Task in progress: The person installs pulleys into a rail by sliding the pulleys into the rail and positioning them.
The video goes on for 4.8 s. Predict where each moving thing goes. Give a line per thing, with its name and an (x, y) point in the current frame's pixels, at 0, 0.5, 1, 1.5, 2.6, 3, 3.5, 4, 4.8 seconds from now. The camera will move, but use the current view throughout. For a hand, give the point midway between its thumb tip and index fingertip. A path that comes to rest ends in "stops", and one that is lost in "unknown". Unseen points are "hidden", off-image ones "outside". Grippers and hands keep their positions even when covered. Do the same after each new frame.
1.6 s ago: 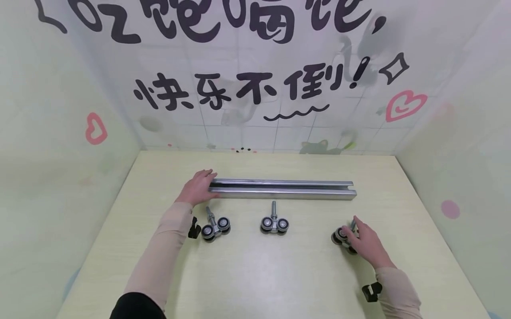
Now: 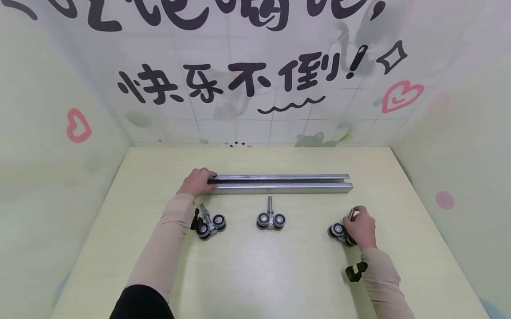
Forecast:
metal pulley with black wheels and bolt: (343, 231) (341, 232) (339, 233) (338, 233) (335, 230) (334, 230) (333, 230) (339, 226) (357, 205)
right hand: (344, 214) (343, 213) (341, 223) (337, 228) (335, 221) (333, 220) (333, 222) (339, 217) (358, 199)

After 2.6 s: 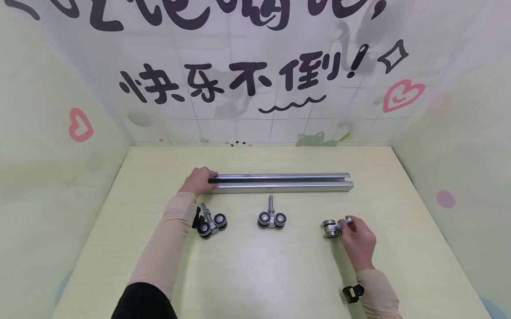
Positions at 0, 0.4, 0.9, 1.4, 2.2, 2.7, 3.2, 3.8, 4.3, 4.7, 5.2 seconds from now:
metal pulley with black wheels and bolt: (336, 229) (334, 229) (334, 229) (339, 225) (358, 205) (364, 196) (364, 188) (357, 181) (354, 180) (351, 179) (347, 179)
right hand: (336, 220) (334, 219) (334, 221) (340, 216) (359, 198) (365, 189) (365, 181) (358, 175) (354, 174) (350, 175) (344, 176)

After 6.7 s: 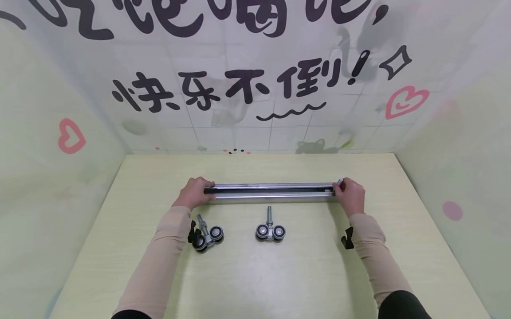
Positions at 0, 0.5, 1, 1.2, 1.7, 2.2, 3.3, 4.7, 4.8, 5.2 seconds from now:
left hand: (208, 190) (208, 190) (208, 190) (209, 190) (208, 190) (219, 185) (323, 175) (319, 181) (318, 181) (309, 182)

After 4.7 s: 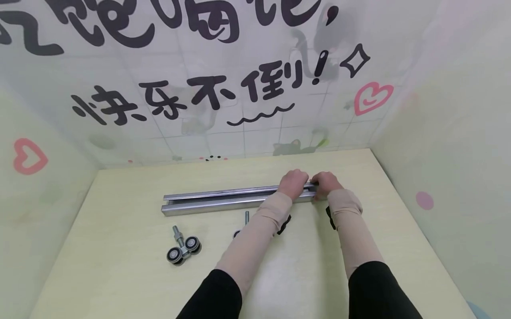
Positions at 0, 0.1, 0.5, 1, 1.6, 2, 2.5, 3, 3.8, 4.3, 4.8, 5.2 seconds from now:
metal pulley with black wheels and bolt: hidden hidden hidden hidden hidden (264, 192) (255, 192) (240, 195) (225, 196) (216, 198) (206, 199) (200, 199)
left hand: (295, 182) (293, 182) (284, 184) (274, 186) (260, 188) (253, 188) (244, 189) (232, 191) (215, 193) (207, 195) (198, 196) (191, 197)

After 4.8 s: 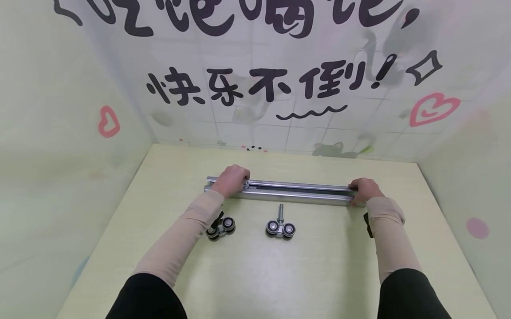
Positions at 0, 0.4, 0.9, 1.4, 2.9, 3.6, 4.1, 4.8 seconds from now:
metal pulley with black wheels and bolt: (245, 185) (240, 184) (230, 183) (218, 182) (215, 179) stops
left hand: (239, 181) (233, 181) (223, 180) (211, 178) (214, 186) stops
right hand: (343, 195) (343, 195) (343, 195) (343, 195) (343, 195) (341, 195) (304, 189) (273, 211)

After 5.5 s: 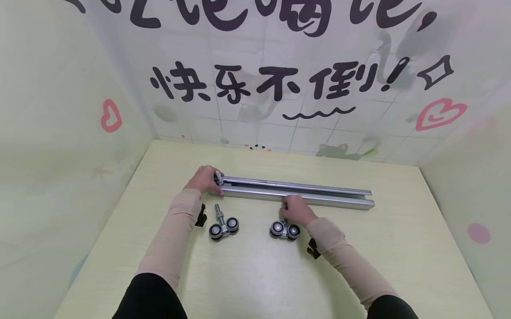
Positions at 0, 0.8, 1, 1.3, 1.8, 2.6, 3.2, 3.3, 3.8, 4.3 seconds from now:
metal pulley with black wheels and bolt: (284, 228) (285, 232) (284, 234) (284, 240) (279, 244) (279, 244) (283, 233) stops
right hand: (275, 211) (277, 209) (276, 212) (277, 223) (274, 239) (274, 241) (278, 229) (278, 228) (277, 229) (281, 227)

